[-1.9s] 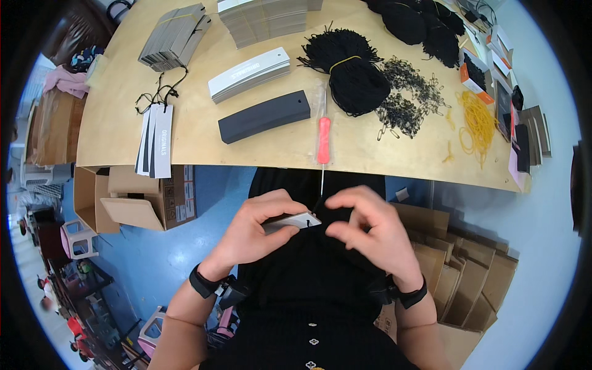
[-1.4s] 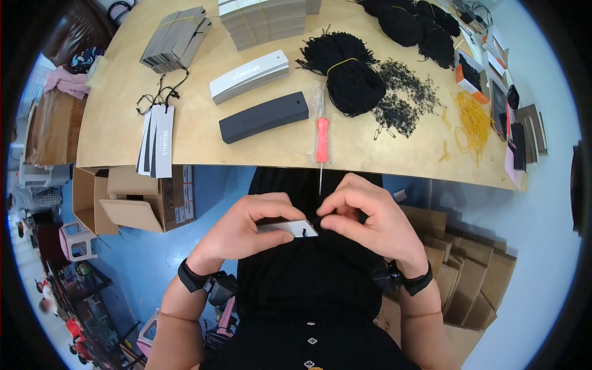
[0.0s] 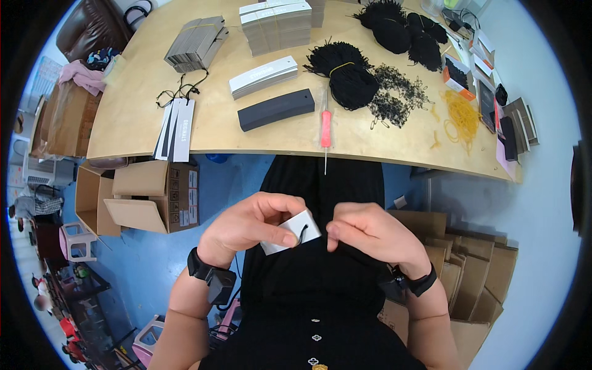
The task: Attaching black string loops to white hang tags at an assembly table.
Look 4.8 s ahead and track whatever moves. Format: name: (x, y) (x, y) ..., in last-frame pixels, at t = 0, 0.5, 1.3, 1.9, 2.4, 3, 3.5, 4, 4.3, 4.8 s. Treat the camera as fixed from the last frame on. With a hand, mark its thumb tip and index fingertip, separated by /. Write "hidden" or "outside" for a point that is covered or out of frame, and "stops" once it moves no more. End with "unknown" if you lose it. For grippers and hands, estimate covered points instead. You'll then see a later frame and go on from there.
white hang tag: (290, 232) (281, 224) (183, 125) stops
black string loop: (313, 240) (320, 216) (191, 90) (211, 82) stops
black string loop: hidden hidden hidden hidden (372, 108) (330, 141) (342, 155) (343, 160) (327, 154) (334, 150)
small black safety pin: hidden hidden hidden hidden hidden hidden hidden (373, 120) (384, 124) (350, 142)
left hand: (292, 244)/(308, 221) (292, 231)/(302, 203) (182, 129)/(181, 102) (283, 130)/(296, 113) (321, 146)/(333, 136) (332, 120)/(349, 127) (337, 163)/(348, 169) (329, 165)/(333, 163) (320, 158)/(322, 157) (325, 152)/(327, 149)
right hand: (332, 241)/(333, 248) (330, 220)/(335, 224) (376, 171)/(354, 166) (364, 101)/(367, 94) (364, 103)/(369, 98) (331, 215)/(336, 205) (354, 157)/(356, 149) (360, 156)/(361, 150) (389, 133)/(392, 128) (360, 144)/(346, 159)

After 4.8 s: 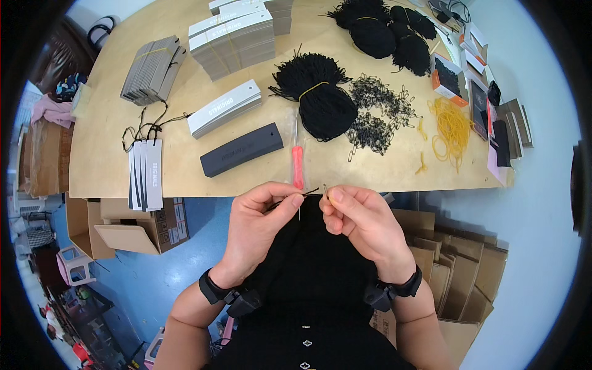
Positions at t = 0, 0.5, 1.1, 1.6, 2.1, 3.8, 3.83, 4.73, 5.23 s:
black string loop: (308, 193) (309, 197) (310, 197) (308, 198) (307, 200) (311, 223) (310, 220) (304, 212) (304, 211)
right hand: (336, 188)/(322, 203) (332, 194)/(318, 209) (333, 192)/(319, 208) (330, 196)/(318, 211) (322, 208)/(324, 192) (322, 223)/(327, 218) (323, 221)/(327, 215) (319, 215)/(321, 204) (311, 217)/(317, 215)

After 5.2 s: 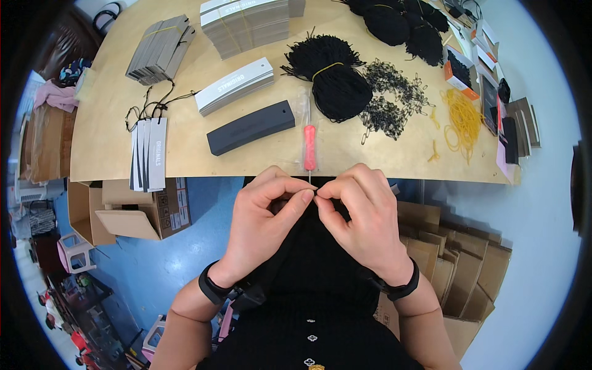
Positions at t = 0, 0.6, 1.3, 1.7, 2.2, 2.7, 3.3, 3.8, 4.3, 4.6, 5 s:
white hang tag: (233, 81) (233, 81) (233, 81) (238, 77) (256, 120) (282, 202) (294, 194) (295, 195) (296, 219) (282, 229) (282, 227)
black string loop: (315, 192) (328, 202) (333, 181) (339, 194) (332, 205) (350, 202) (313, 205) (316, 215) (310, 209) (308, 216) (308, 223)
left hand: (309, 195)/(311, 190) (305, 203)/(309, 197) (264, 96)/(262, 71) (243, 87)/(235, 67) (262, 126)/(258, 108) (286, 213)/(288, 186) (299, 201)/(300, 182) (303, 204)/(303, 190) (298, 218)/(306, 208) (287, 235)/(300, 222) (285, 234)/(297, 220)
right hand: (323, 200)/(330, 197) (348, 205)/(357, 200) (342, 201)/(342, 199) (347, 213)/(349, 209) (342, 221)/(344, 217) (355, 221)/(357, 216) (323, 219)/(327, 215) (326, 229)/(328, 225) (317, 224)/(318, 225) (326, 221)/(324, 198) (319, 213)/(319, 217)

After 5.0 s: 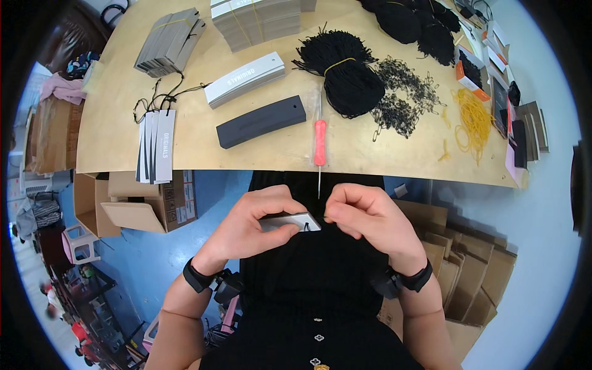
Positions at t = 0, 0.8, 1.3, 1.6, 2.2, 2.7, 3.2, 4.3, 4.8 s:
white hang tag: (290, 222) (277, 226) (138, 110) (163, 135) (169, 146) stops
black string loop: (316, 219) (340, 210) (141, 58) (173, 97) (189, 89) stops
black string loop: hidden hidden hidden hidden hidden (328, 151) (339, 174) (337, 194) (331, 190)
left hand: (293, 229)/(306, 216) (288, 229)/(300, 202) (132, 105)/(134, 70) (156, 144)/(154, 115) (324, 165)/(337, 146) (328, 126)/(349, 132) (331, 183)/(342, 185) (327, 194)/(334, 192) (320, 192)/(325, 188)
right hand: (328, 209)/(328, 213) (385, 197)/(381, 205) (364, 222)/(335, 208) (355, 205)/(344, 193) (369, 129)/(373, 121) (335, 236)/(332, 228) (356, 195)/(366, 169) (352, 197)/(357, 187) (376, 163)/(381, 158)

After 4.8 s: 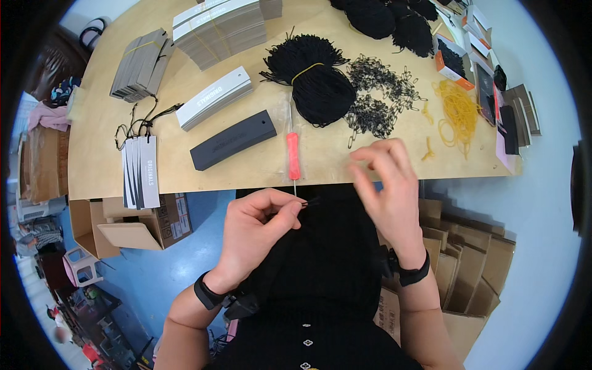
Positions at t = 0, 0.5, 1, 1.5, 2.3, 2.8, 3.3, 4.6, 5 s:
black string loop: (309, 203) (297, 184) (305, 183) (307, 186) (315, 196) (311, 206) (309, 203) (321, 218) (318, 208)
small black safety pin: (351, 142) (350, 150) (317, 185) hidden hidden hidden hidden hidden hidden
left hand: (297, 206)/(304, 201) (283, 190)/(289, 188) (292, 189)/(297, 183) (294, 189)/(302, 185) (305, 206)/(306, 192) (303, 204)/(309, 204) (304, 208)/(302, 201) (288, 221)/(292, 214) (238, 109)/(235, 84)
right hand: (354, 171)/(358, 165) (348, 159)/(353, 155) (328, 176)/(318, 195) (326, 193)/(330, 176) (319, 208)/(326, 203) (327, 207)/(320, 196) (320, 211)/(317, 201) (347, 225)/(350, 172) (327, 216)/(329, 213)

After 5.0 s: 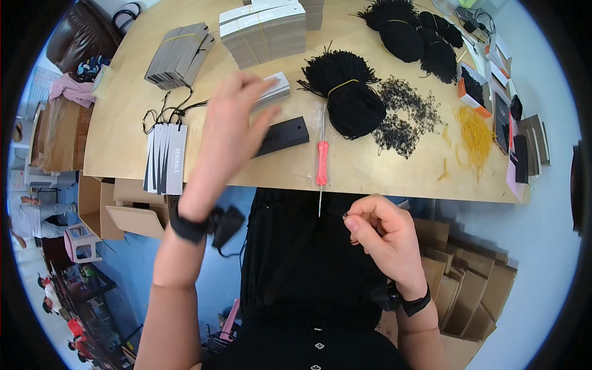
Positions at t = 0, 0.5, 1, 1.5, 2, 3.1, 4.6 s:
white hang tag: (268, 86) (269, 134) (262, 128) (298, 218) (303, 208) (292, 240) (280, 239)
black hang tag: (279, 135) (279, 135) (284, 131) (305, 219) hidden hidden hidden
black string loop: (339, 214) (346, 222) (341, 230) (347, 227) (321, 214) (331, 232) (337, 220)
left hand: (273, 112)/(273, 88) (275, 143)/(270, 117) (269, 139)/(267, 113) (302, 232)/(304, 203) (310, 217)/(312, 194) (294, 248)/(304, 236) (287, 243)/(294, 209)
right hand: (346, 222)/(348, 220) (353, 231)/(357, 229) (351, 237)/(355, 235) (357, 237)/(361, 235) (337, 225)/(341, 222) (350, 209)/(348, 232) (366, 215)/(367, 209)

